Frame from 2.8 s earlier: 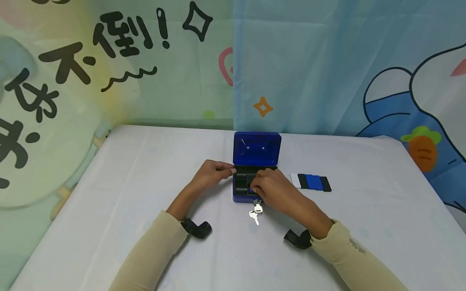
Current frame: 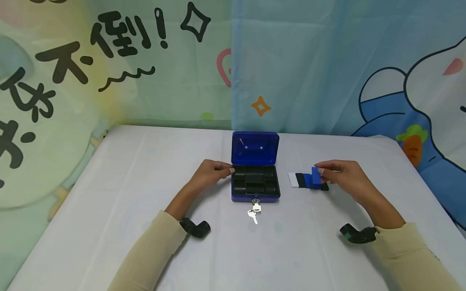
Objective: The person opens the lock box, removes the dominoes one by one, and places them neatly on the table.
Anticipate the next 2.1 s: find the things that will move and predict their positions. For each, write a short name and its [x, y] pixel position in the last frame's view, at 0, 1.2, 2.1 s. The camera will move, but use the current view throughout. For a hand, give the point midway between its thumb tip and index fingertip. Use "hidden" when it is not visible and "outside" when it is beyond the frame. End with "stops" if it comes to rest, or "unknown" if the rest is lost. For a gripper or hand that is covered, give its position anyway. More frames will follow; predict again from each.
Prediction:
blue domino: [317, 175] [333, 182] [331, 183]
right hand: [323, 166] [340, 175] [336, 175]

